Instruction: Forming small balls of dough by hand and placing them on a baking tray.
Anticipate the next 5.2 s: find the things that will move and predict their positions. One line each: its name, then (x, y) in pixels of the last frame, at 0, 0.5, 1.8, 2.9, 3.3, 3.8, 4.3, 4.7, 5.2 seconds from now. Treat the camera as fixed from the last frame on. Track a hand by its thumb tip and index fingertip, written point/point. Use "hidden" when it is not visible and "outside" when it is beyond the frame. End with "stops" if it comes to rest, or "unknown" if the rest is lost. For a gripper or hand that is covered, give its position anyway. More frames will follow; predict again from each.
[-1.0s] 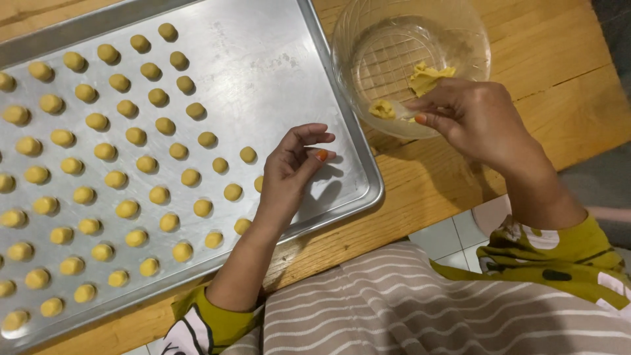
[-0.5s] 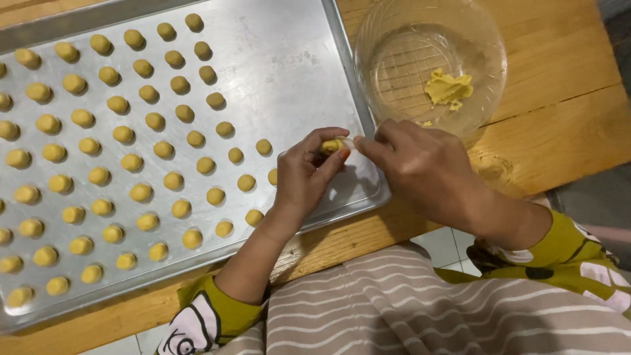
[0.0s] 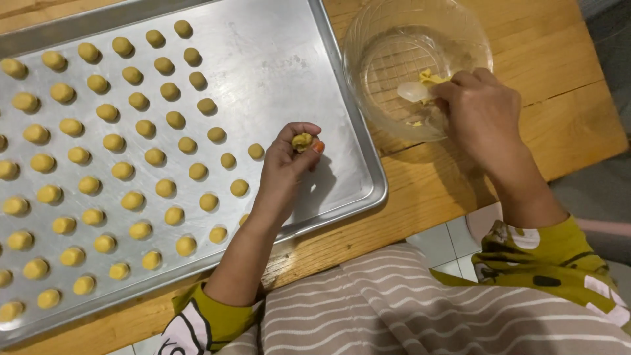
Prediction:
small piece of yellow dough: (302, 141) hidden (243, 120) (255, 108) (250, 113) (260, 120) (260, 121) (280, 148) hidden
left hand: (318, 143)/(317, 133) (308, 138)/(323, 131) (235, 117)/(244, 88) (216, 116)/(251, 85) (247, 113)/(260, 95) (248, 115)/(266, 102) (247, 116)/(262, 93) (249, 142)/(268, 102) (235, 134)/(275, 84)
right hand: (438, 99)/(433, 93) (414, 127)/(411, 127) (242, 116)/(235, 116) (252, 105)/(252, 102) (249, 120)/(248, 97) (248, 126)/(242, 108) (246, 134)/(244, 109) (254, 182)/(218, 90) (258, 273)/(185, 198)

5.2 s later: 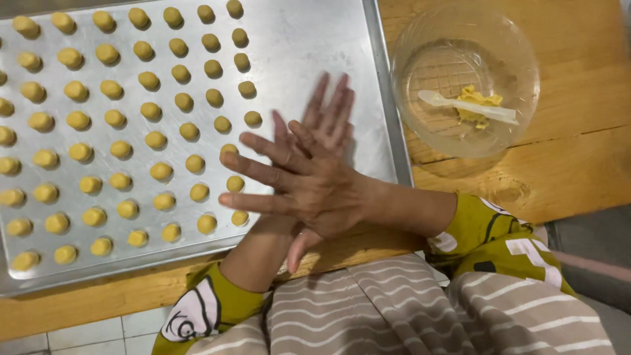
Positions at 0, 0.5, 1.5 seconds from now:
left hand: (282, 118)/(326, 75) (310, 116)/(338, 90) (282, 116)/(328, 86)
right hand: (289, 260)/(230, 175) (302, 220)/(251, 122) (297, 250)/(240, 174)

